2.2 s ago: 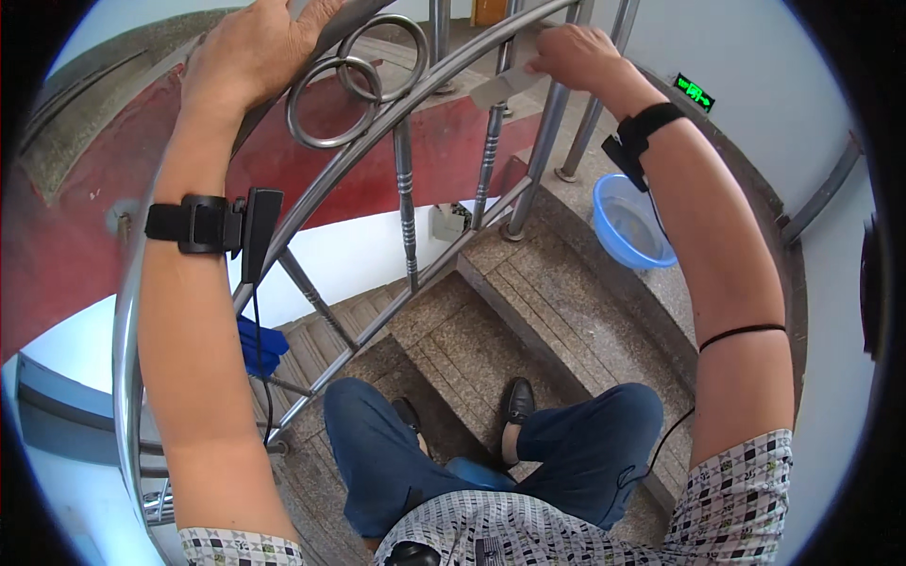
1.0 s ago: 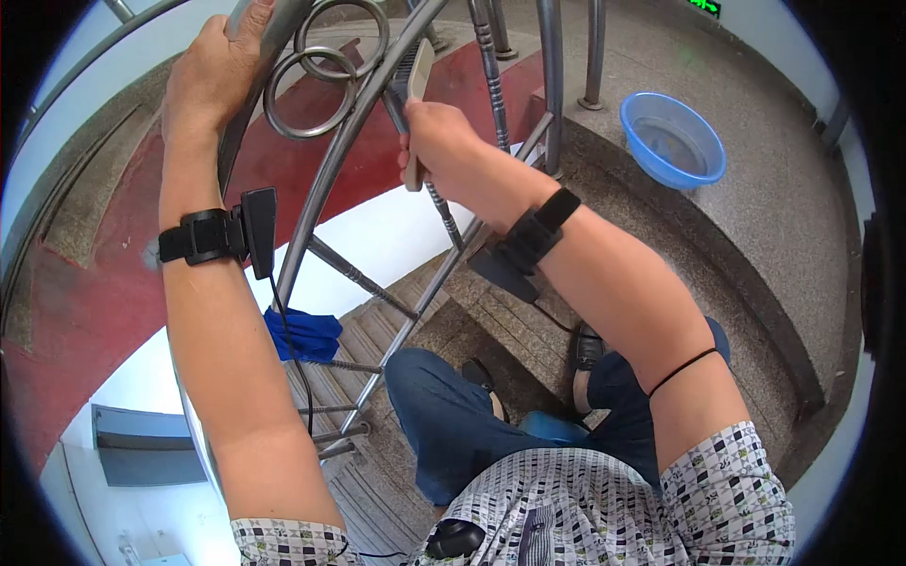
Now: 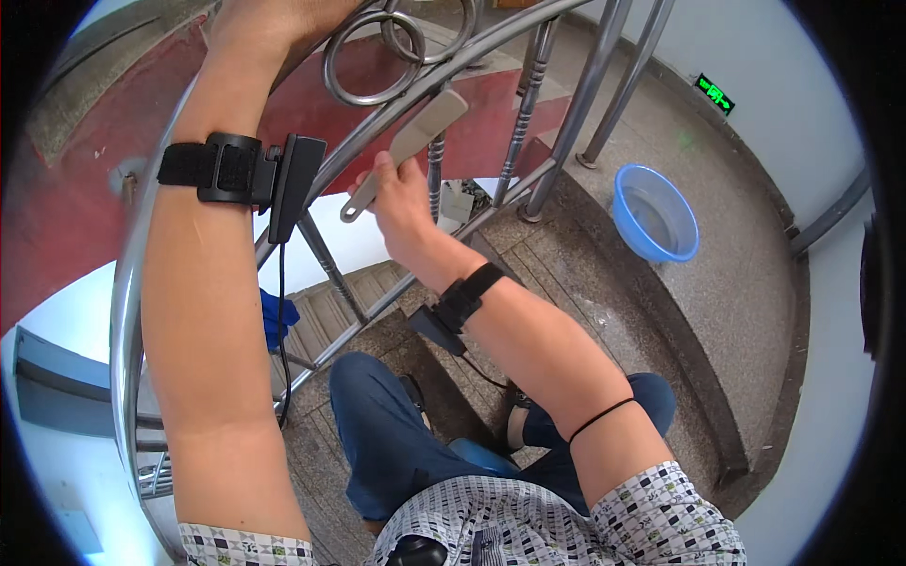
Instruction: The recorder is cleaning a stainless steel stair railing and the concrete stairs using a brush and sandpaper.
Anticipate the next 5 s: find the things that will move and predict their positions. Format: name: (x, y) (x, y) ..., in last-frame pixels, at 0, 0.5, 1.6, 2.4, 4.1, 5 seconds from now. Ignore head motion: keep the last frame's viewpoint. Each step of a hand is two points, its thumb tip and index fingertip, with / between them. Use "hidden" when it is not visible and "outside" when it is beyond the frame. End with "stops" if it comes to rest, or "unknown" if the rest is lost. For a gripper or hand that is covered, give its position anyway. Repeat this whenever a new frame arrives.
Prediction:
beige long-handled scrub brush: (405, 147) (413, 135) (415, 131) (430, 122) (630, 210) (651, 218)
right hand: (384, 149)/(379, 159) (394, 133)/(385, 143) (396, 128)/(386, 135) (411, 119)/(399, 132) (624, 207)/(620, 211) (646, 216)/(640, 222)

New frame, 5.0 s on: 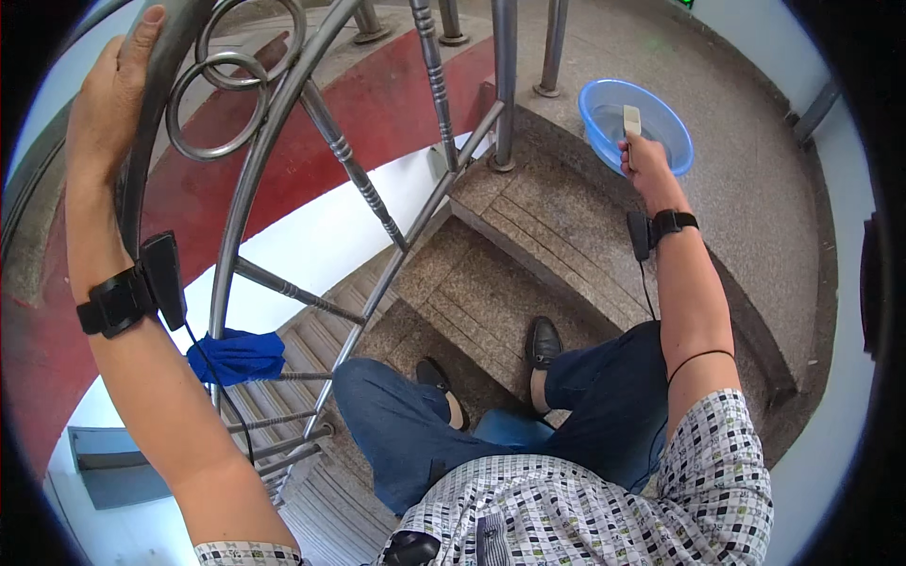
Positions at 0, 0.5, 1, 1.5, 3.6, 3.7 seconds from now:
beige long-handled scrub brush: (633, 136) (638, 145) (650, 136) (593, 87) (533, 152) (533, 147)
left hand: (154, 20)/(137, 36) (164, 2)/(160, 54) outside/(159, 42) (161, 14)/(143, 44) (177, 22)/(141, 38) (177, 22)/(142, 39)
right hand: (626, 135)/(622, 143) (646, 146)/(642, 154) (664, 137)/(666, 141) (604, 98)/(599, 113) (538, 154)/(532, 171) (541, 153)/(534, 171)

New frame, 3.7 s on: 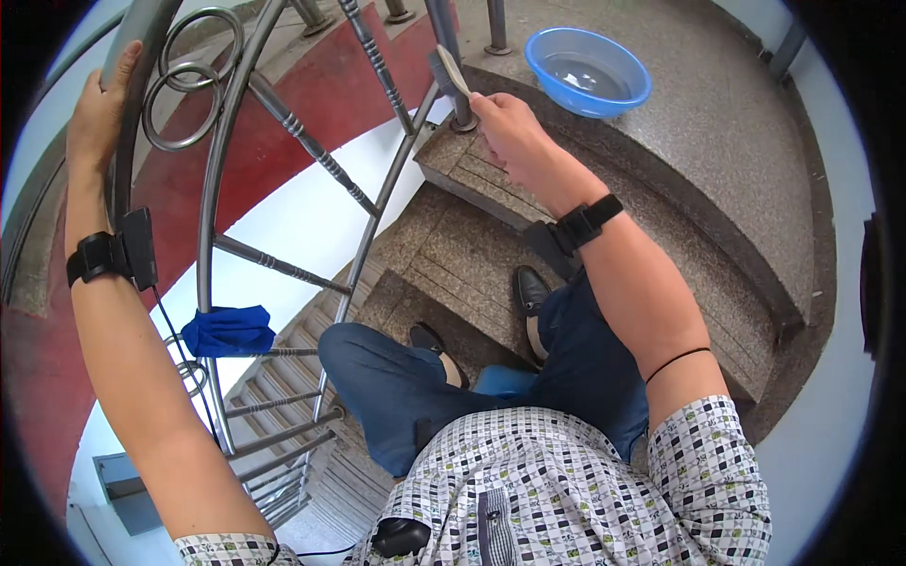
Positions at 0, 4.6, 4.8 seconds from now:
beige long-handled scrub brush: (466, 92) (497, 315) (498, 298)
blue plastic jerrycan: (505, 383) (535, 294) (537, 284)
right hand: (473, 96)/(472, 114) (531, 323)/(537, 325) (527, 308)/(541, 309)

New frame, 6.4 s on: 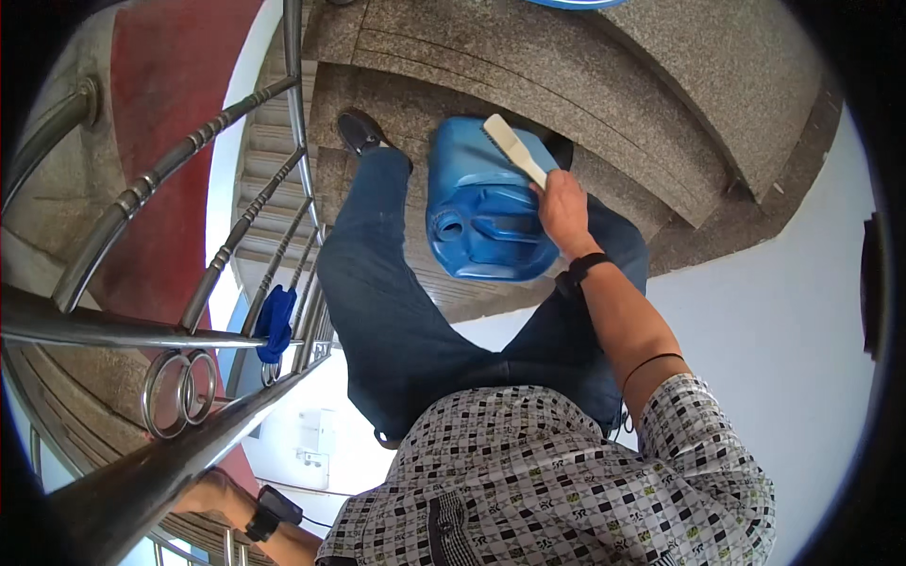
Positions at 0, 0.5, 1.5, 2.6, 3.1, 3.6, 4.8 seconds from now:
beige long-handled scrub brush: (527, 161) (468, 83) (362, 52) (296, 144) (217, 160) (181, 154) (149, 188)
left hand: (158, 458)/(141, 462) (146, 437)/(148, 410) (152, 494)/(136, 461) (116, 480)/(101, 414) (117, 478)/(108, 413) (124, 505)/(106, 438) (120, 485)/(122, 426)
right hand: (531, 183)/(548, 179) (490, 111)/(521, 99) (392, 67)/(426, 39) (331, 137)/(343, 99) (284, 138)/(277, 115) (243, 143)/(225, 116) (186, 171)/(196, 133)

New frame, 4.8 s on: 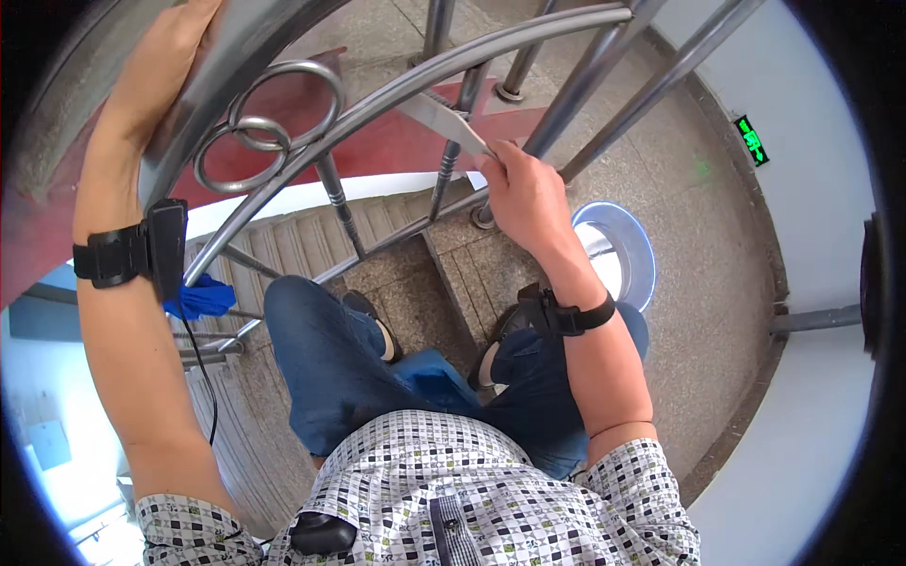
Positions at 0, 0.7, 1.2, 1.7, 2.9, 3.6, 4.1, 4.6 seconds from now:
beige long-handled scrub brush: (462, 132) (463, 134) (487, 148) (476, 153) (392, 148) (437, 137) (445, 136) (409, 164)
left hand: outside/(232, 31) outside/(217, 20) outside/(222, 17) (200, 23)/(193, 37) (372, 166)/(359, 183) (416, 156)/(403, 175) (424, 157)/(416, 176) (390, 185)/(384, 205)
right hand: (492, 159)/(496, 161) (491, 161)/(491, 159) (514, 173)/(510, 172) (490, 175)/(483, 177) (458, 264)/(465, 264) (469, 255)/(473, 252) (462, 258)/(472, 256) (463, 260)/(471, 255)

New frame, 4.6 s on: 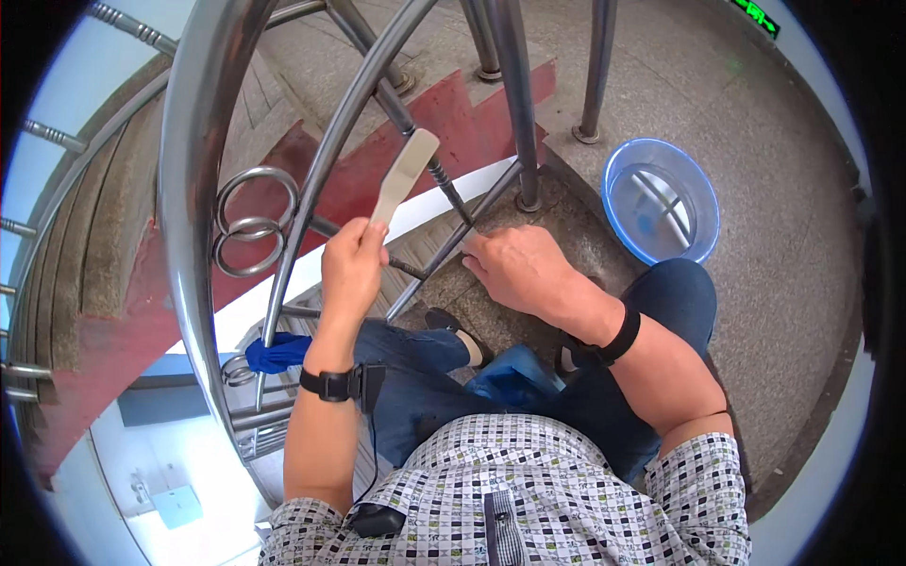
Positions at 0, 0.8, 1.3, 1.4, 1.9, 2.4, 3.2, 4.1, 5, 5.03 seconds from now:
beige long-handled scrub brush: (391, 195) (375, 180) (411, 135) (406, 139) (390, 159) (377, 176) (390, 170) (378, 174) (390, 170) (393, 165)
left hand: (379, 221)/(386, 238) (361, 206)/(362, 226) (400, 162)/(389, 176) (394, 171)/(382, 184) (377, 192)/(365, 203) (367, 214)/(357, 222) (378, 204)/(366, 216) (366, 208)/(355, 222) (377, 204)/(365, 217) (380, 196)/(368, 210)

